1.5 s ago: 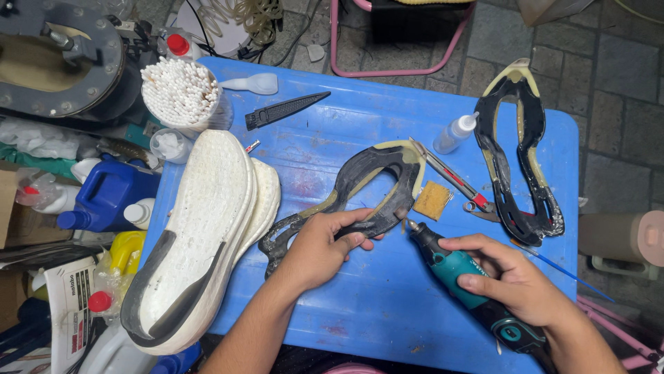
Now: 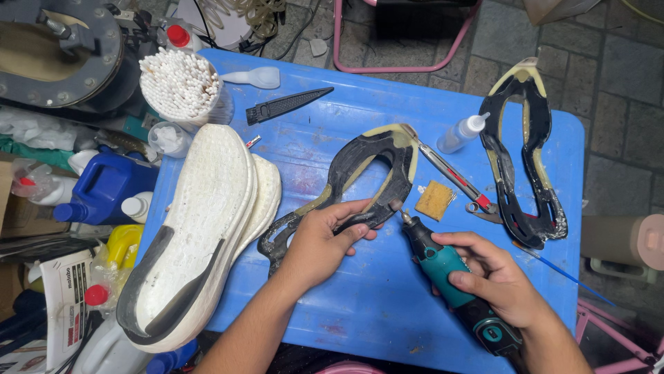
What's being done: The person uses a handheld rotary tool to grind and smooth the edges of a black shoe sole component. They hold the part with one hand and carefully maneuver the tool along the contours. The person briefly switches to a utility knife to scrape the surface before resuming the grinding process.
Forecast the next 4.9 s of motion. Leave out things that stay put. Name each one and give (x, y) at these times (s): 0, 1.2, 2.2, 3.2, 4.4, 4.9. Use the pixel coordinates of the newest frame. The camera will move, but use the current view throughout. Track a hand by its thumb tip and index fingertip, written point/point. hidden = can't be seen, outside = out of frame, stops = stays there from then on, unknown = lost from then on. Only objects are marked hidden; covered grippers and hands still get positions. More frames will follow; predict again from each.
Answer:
left hand: (366, 229)/(373, 201) (366, 227)/(374, 202) (368, 230)/(373, 217) stops

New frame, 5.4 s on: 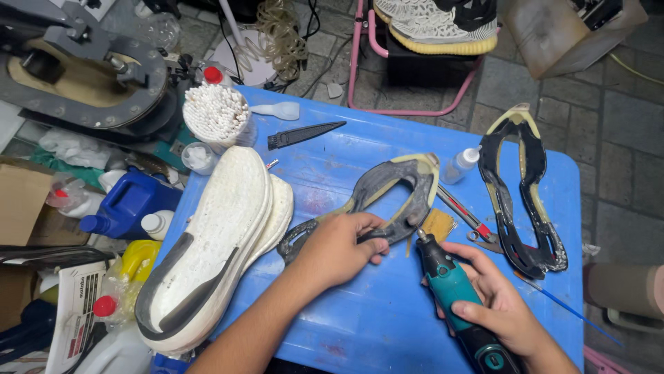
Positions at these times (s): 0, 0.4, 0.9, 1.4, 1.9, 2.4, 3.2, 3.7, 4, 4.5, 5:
black and tan shoe outsole: (357, 203) (360, 193) (370, 200) (366, 200) (365, 197) stops
teal and black rotary tool: (458, 299) (467, 305) (480, 309) (472, 304) (462, 297) (458, 295) (454, 293) (453, 297) (454, 297) (457, 293) (451, 297)
left hand: (382, 243)/(385, 232) (392, 227)/(378, 220) (411, 224)/(384, 235) (388, 230)/(381, 229) (387, 241)/(392, 232) (386, 239)/(392, 225) (386, 237)/(392, 225) stops
right hand: (456, 307)/(444, 248) (474, 310)/(441, 263) (501, 319)/(445, 272) (483, 308)/(442, 261) (462, 299)/(442, 249) (456, 295)/(439, 248) (451, 296)/(438, 250) (445, 303)/(431, 253) (447, 300)/(433, 252) (453, 298)/(441, 249) (445, 302)/(433, 253)

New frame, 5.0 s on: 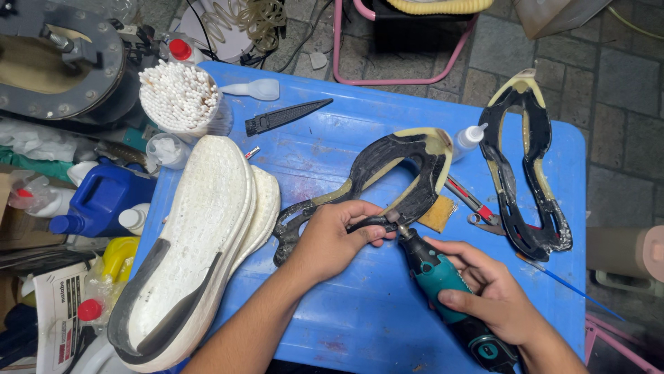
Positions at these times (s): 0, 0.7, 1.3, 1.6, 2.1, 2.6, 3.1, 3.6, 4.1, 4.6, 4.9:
teal and black rotary tool: (449, 291) (452, 292) (460, 287) (457, 291) (458, 287) (457, 288) (455, 293) (461, 289) (468, 289) (465, 290) (462, 292)
left hand: (383, 231)/(391, 218) (384, 234)/(389, 219) (382, 229)/(391, 216) (382, 230)/(391, 216) (381, 228)/(388, 214) (379, 227)/(389, 217) (380, 227)/(389, 215) (381, 226)/(387, 209) stops
right hand: (443, 297)/(430, 245) (445, 296)/(430, 247) (455, 295)/(441, 243) (448, 296)/(434, 246) (453, 295)/(440, 242) (451, 297)/(439, 244) (449, 302)/(436, 248) (457, 294)/(443, 242) (469, 290)/(446, 242) (467, 291)/(443, 243) (459, 296)/(441, 246)

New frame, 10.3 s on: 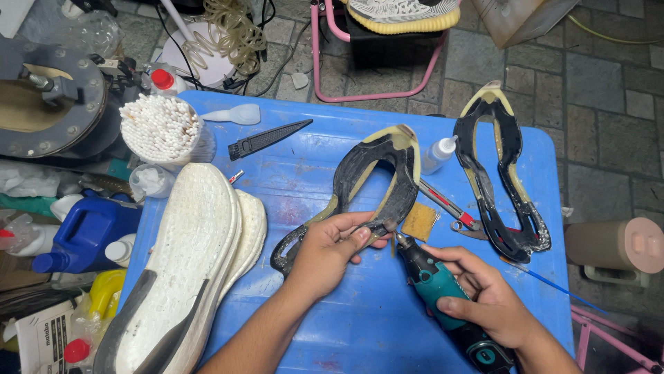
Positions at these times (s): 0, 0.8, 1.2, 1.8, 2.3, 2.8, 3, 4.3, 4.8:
black and tan shoe outsole: (341, 198) (342, 198) (339, 196) (341, 198) (343, 199) (342, 198) (340, 197) (375, 223) (375, 223)

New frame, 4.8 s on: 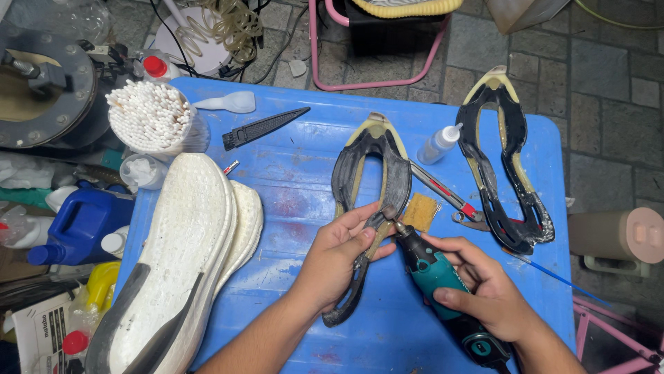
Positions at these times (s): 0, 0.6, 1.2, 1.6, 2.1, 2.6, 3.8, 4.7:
black and tan shoe outsole: (373, 216) (371, 216) (371, 216) (371, 216) (371, 217) (371, 218) (353, 205) (360, 225)
teal and black rotary tool: (445, 288) (445, 287) (447, 287) (446, 287) (445, 290) (444, 291) (451, 289) (460, 289)
left hand: (373, 231)/(383, 204) (372, 231)/(383, 204) (374, 231)/(383, 204) (374, 232)/(383, 204) (375, 233)/(384, 204) (376, 233)/(384, 204) (366, 230)/(370, 200) (352, 229)/(339, 201)
right hand: (437, 296)/(425, 243) (438, 298)/(426, 244) (439, 295)/(428, 242) (436, 294)/(424, 240) (436, 301)/(425, 246) (435, 301)/(424, 248) (442, 299)/(431, 243) (458, 293)/(444, 234)

